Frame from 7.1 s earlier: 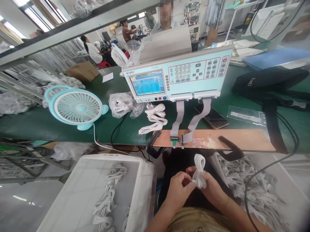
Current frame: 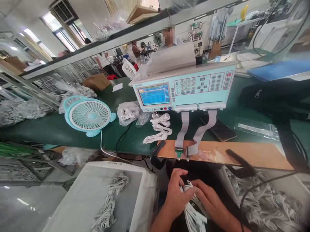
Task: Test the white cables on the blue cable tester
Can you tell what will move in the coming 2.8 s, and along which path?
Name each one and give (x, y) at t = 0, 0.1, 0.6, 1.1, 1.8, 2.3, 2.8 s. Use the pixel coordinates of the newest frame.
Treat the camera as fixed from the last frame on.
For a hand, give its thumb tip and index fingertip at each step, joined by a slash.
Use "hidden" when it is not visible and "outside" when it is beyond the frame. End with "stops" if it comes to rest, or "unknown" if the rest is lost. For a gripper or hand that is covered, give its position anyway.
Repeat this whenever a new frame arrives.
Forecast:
coiled white cable: (193, 216) (192, 219) (183, 217) (178, 199) (182, 198) (180, 197) (183, 195)
coiled white cable: (190, 191) (190, 191) (191, 192) (194, 197) (186, 180) (184, 179) (184, 176)
left hand: (190, 189)/(187, 173) (192, 190)/(187, 174) (193, 187)/(192, 191) (190, 185)/(189, 191) (183, 170)/(185, 172) (181, 168)/(182, 175) (180, 164)/(182, 171)
right hand: (194, 188)/(189, 189) (194, 188)/(189, 187) (193, 193)/(191, 188) (195, 187)/(193, 189) (189, 164)/(185, 169) (187, 164)/(185, 169) (185, 162)/(184, 166)

